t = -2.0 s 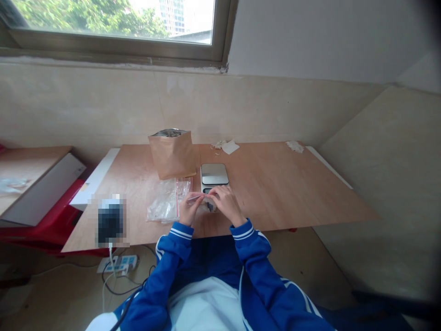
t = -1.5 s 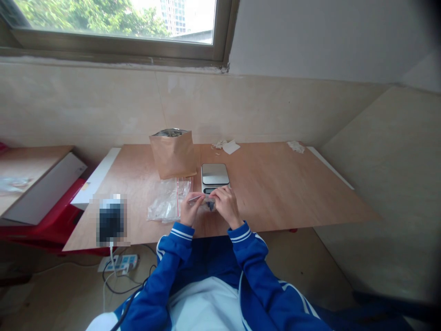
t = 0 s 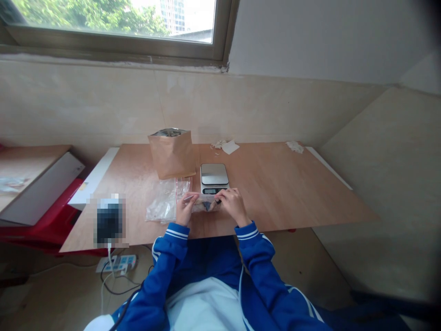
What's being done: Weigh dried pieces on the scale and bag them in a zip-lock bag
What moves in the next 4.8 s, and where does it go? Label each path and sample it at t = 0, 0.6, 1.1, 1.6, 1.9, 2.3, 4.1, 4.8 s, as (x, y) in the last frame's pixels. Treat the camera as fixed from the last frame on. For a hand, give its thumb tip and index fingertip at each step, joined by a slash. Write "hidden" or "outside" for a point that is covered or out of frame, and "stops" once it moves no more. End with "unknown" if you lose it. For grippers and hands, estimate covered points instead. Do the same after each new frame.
small filled zip-lock bag: (205, 202) (204, 201) (222, 197) (248, 178) (248, 178) (246, 171) stops
brown kraft paper pouch: (172, 154) (172, 154) (172, 154) (172, 154) (172, 154) (172, 154) (179, 177) (179, 176)
left hand: (198, 195)/(199, 196) (183, 190)/(191, 198) (186, 188)/(199, 194) (174, 184)/(184, 190) (167, 177)/(177, 178) (162, 148)/(157, 134) (174, 182)/(171, 184) (174, 179)/(171, 182)
right hand: (217, 193)/(216, 199) (219, 196)/(217, 199) (242, 184)/(237, 188) (254, 179)/(259, 174) (240, 179)/(240, 173) (242, 177)/(235, 170) (167, 180)/(168, 180) (177, 185)/(173, 178)

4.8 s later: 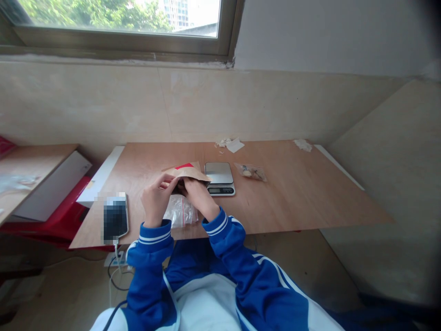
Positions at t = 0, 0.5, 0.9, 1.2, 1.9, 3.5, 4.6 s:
handful of dried slices: hidden (186, 189) (198, 184) (223, 175) (221, 169) (217, 172) (217, 172)
right hand: (181, 185)/(177, 177) (185, 190)/(177, 184) (194, 186)/(189, 177) (226, 174)/(229, 164) (217, 171)/(221, 165) (183, 181)/(174, 182) (239, 177)/(240, 173)

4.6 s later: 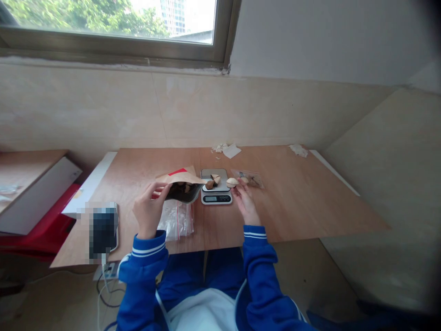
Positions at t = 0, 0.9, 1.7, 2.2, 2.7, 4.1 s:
brown kraft paper pouch: (181, 181) (182, 182) (180, 180) (181, 180) (181, 181) (170, 173)
pale dried slices: (232, 182) (221, 184) (224, 183) (224, 183) (224, 183) hidden
left hand: (170, 186)/(167, 188) (172, 186)/(168, 188) (174, 190)/(170, 191) (176, 190)/(172, 192) (175, 189)/(172, 191) (150, 164)/(150, 164)
right hand: (236, 185)/(237, 181) (218, 191)/(211, 191) (187, 196)/(181, 192) (186, 188)/(180, 183) (187, 192)/(182, 191) (211, 168)/(209, 169)

